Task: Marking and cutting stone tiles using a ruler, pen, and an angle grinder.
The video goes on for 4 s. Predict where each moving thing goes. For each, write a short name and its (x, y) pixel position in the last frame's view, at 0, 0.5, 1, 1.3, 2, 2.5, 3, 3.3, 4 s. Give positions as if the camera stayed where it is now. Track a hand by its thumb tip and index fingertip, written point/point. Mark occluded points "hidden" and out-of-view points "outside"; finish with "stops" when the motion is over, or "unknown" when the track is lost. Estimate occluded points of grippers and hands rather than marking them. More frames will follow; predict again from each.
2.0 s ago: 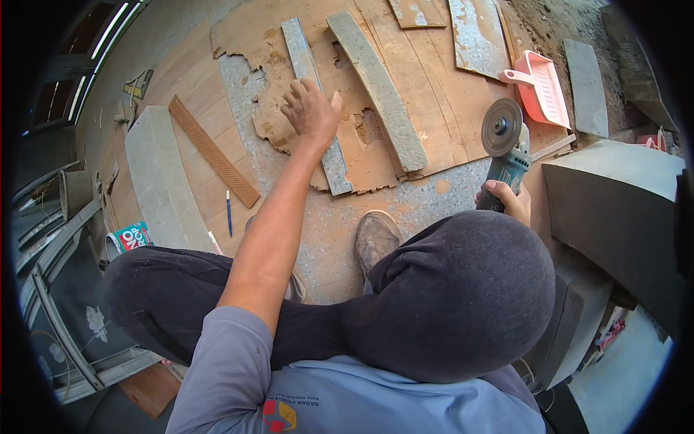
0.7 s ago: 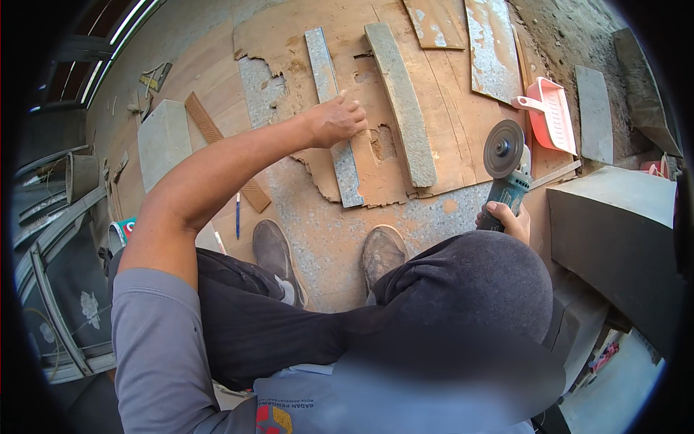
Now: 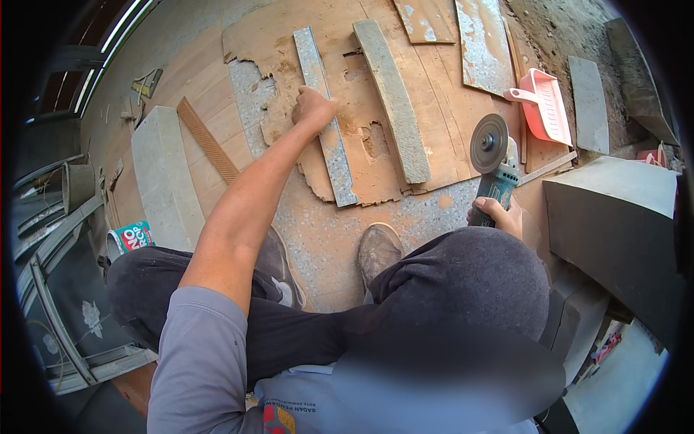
teal angle grinder: (498, 181) (506, 181) (508, 185) (503, 185) (500, 180) (499, 178) (494, 181) (489, 181) (479, 180)
narrow speckled blue-grey tile strip: (326, 116) (388, 91) (401, 97) (404, 93) (406, 99) stops
left hand: (337, 102)/(303, 92) (393, 67)/(361, 57) (410, 73)/(370, 55) (418, 81)/(374, 58) (418, 74)/(373, 61) (420, 77)/(373, 54) (405, 125)/(393, 65) (404, 126)/(393, 65) (411, 130)/(395, 67)

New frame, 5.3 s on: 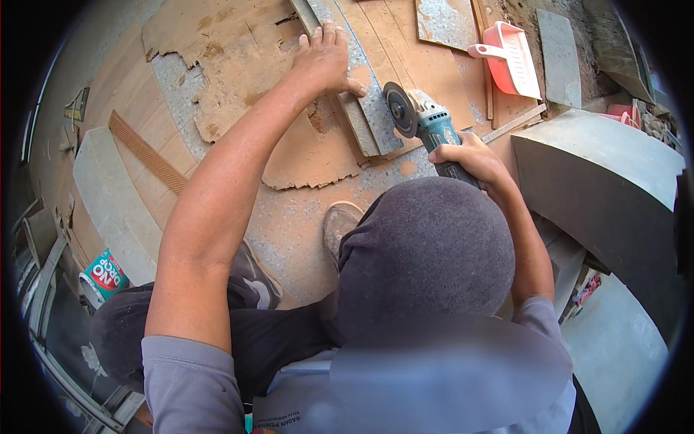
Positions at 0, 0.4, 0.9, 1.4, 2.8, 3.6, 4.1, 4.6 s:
teal angle grinder: (438, 132) (435, 126) (431, 117) (435, 125) (440, 141) (433, 122) (429, 113) (425, 101)
right hand: (434, 157)/(442, 154) (432, 151)/(439, 149) (429, 139)/(435, 137) (431, 147)/(439, 148) (434, 170)/(445, 162) (428, 144)/(437, 147) (426, 135)/(434, 136) (422, 123)/(430, 128)

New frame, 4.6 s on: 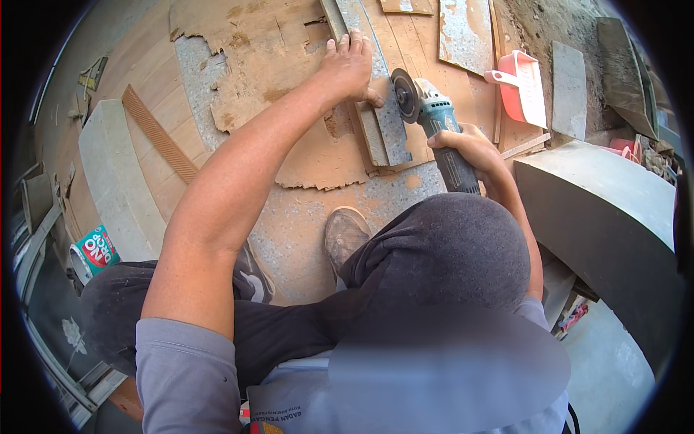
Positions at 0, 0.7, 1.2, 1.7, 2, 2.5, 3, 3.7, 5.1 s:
teal angle grinder: (438, 119) (435, 102) (430, 89) (425, 71) (422, 69) (427, 80) (431, 93) (435, 115) (441, 142)
right hand: (434, 140)/(439, 145) (429, 119)/(434, 125) (423, 103)/(429, 112) (415, 83)/(419, 91) (414, 79)/(420, 89) (419, 94)/(425, 102) (422, 106)/(427, 114) (429, 130)/(434, 135) (435, 164)/(445, 163)

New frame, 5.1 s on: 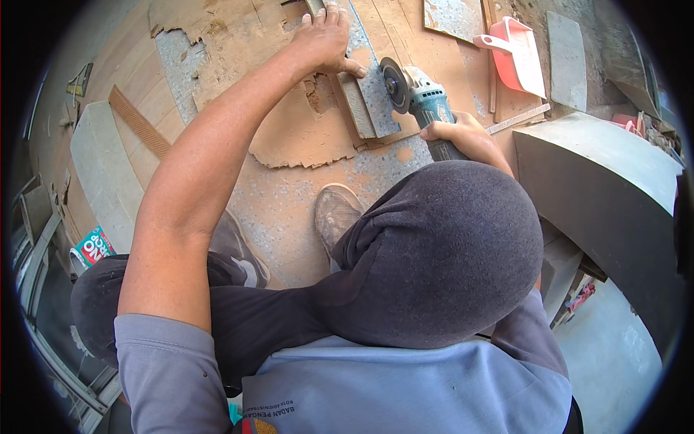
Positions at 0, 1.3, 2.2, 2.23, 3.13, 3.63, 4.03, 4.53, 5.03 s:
teal angle grinder: (432, 111) (437, 123) (441, 135) (441, 135) (437, 127) (433, 116) (430, 101) (424, 86) (420, 75)
right hand: (426, 133)/(438, 134) (432, 150)/(441, 148) (433, 165)/(441, 159) (434, 165)/(441, 159) (430, 161)/(440, 148) (429, 140)/(440, 139) (426, 122)/(432, 125) (418, 105)/(427, 110) (414, 93)/(423, 100)

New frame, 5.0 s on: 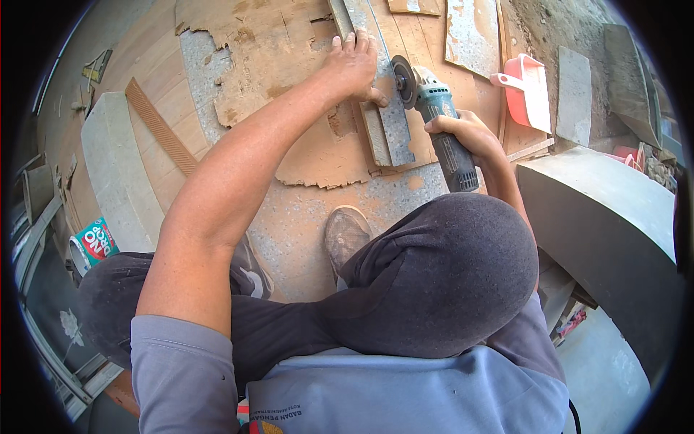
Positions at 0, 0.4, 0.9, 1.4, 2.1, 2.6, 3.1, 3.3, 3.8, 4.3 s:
teal angle grinder: (437, 109) (434, 96) (433, 80) (427, 70) (431, 84) (435, 101) (439, 116) (441, 123) (445, 142) (438, 116)
right hand: (431, 126)/(437, 132) (429, 111)/(434, 118) (424, 93)/(429, 100) (420, 81)/(425, 89) (424, 97)/(430, 106) (428, 115)/(435, 122) (432, 133)/(436, 138) (435, 141)/(440, 145) (439, 162)/(444, 163) (432, 132)/(436, 137)

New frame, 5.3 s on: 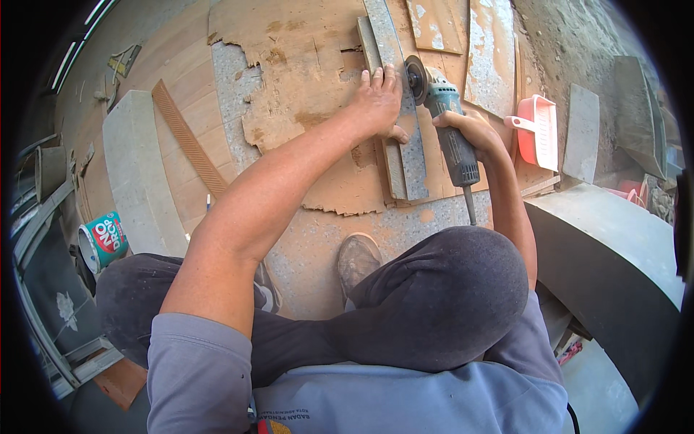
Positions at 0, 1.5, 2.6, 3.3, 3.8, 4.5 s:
teal angle grinder: (447, 109) (453, 115) (443, 91) (437, 72) (434, 62) (430, 47)
right hand: (439, 120)/(444, 126) (446, 127)/(446, 133) (435, 100)/(440, 110) (431, 83)/(437, 94) (427, 72)/(432, 84) (423, 54)/(429, 67)

